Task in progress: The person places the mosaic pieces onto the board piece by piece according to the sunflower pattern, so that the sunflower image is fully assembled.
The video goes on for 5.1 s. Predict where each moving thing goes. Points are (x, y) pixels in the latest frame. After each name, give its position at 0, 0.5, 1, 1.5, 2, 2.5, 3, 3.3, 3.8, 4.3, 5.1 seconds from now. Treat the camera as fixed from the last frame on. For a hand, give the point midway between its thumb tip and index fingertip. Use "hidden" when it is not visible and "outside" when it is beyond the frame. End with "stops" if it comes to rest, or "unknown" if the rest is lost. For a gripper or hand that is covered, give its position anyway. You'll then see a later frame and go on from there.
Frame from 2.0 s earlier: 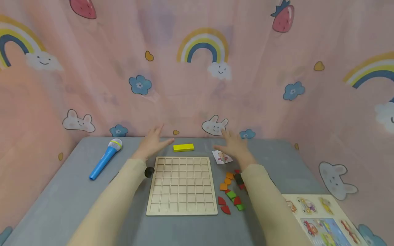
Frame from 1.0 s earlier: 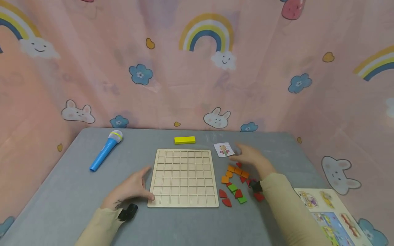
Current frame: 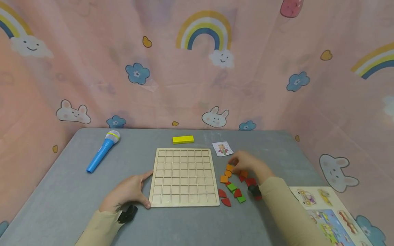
orange square tile: (230, 167) (229, 167) (187, 156) (184, 158) stops
red triangle tile: (238, 164) (238, 164) (238, 164) (238, 164) (237, 164) (236, 164) (189, 151) (177, 157) stops
right hand: (235, 167) (234, 166) (195, 155) (189, 156) (227, 152) (242, 163) (197, 151) (184, 156) (182, 158) (186, 151) (233, 184)

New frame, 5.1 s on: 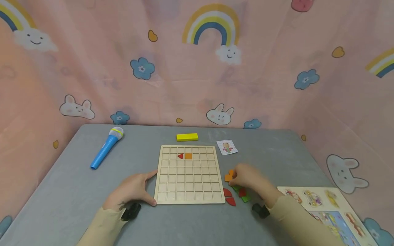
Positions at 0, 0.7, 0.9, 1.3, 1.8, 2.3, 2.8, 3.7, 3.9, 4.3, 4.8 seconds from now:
red triangle tile: (233, 182) (226, 156) (208, 150) (196, 155) stops
orange round tile: (231, 172) (231, 172) (231, 172) (231, 172) (231, 172) (231, 172) (231, 172) (199, 161) (190, 163) stops
right hand: (238, 183) (230, 160) (214, 152) (202, 155) (201, 155) (203, 153) (230, 165) (205, 160) (197, 161) (195, 162) (225, 158)

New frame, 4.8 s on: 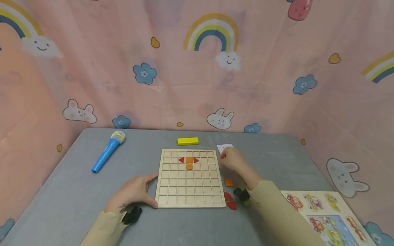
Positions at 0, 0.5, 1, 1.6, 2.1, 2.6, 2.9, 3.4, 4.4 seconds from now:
orange square tile: (241, 173) (240, 173) (189, 162) (181, 166) stops
orange square tile: (250, 176) (250, 176) (250, 176) (250, 176) (249, 176) (249, 176) (248, 176) (206, 163) (197, 166)
right hand: (226, 161) (244, 172) (195, 160) (186, 164) (210, 152) (252, 175) (253, 176) (213, 162) (219, 159)

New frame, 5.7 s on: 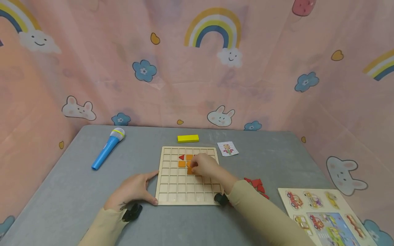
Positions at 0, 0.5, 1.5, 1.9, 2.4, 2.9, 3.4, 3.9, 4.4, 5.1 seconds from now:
red triangle tile: hidden hidden (247, 180) (227, 166) (199, 169) stops
right hand: (197, 169) (198, 165) (251, 181) (232, 168) (205, 169) (203, 170) (204, 170) (205, 169) (242, 162) (267, 178)

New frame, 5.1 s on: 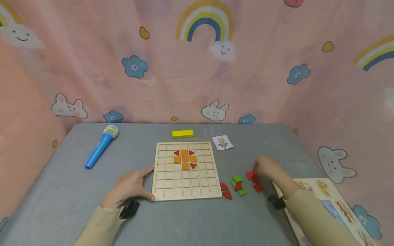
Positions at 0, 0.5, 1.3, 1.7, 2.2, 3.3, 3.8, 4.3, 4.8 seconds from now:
red triangle tile: (254, 174) (253, 171) (178, 165) stops
right hand: (261, 170) (259, 169) (184, 164) (183, 165) (186, 162) (219, 156) (242, 179) stops

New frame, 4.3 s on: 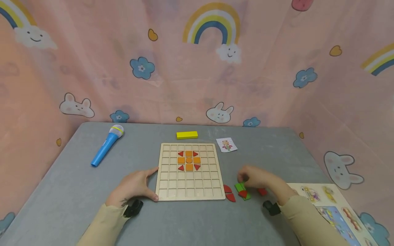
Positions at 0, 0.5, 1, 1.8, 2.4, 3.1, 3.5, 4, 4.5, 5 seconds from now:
green square tile: (241, 184) (244, 184) (195, 170) (190, 175) stops
green square tile: (238, 188) (238, 188) hidden hidden (240, 190) (245, 193) (209, 176) (190, 183) stops
right hand: (248, 184) (248, 184) (203, 170) (202, 166) (245, 191) (250, 192) (215, 175) (196, 182) (219, 170) (257, 204)

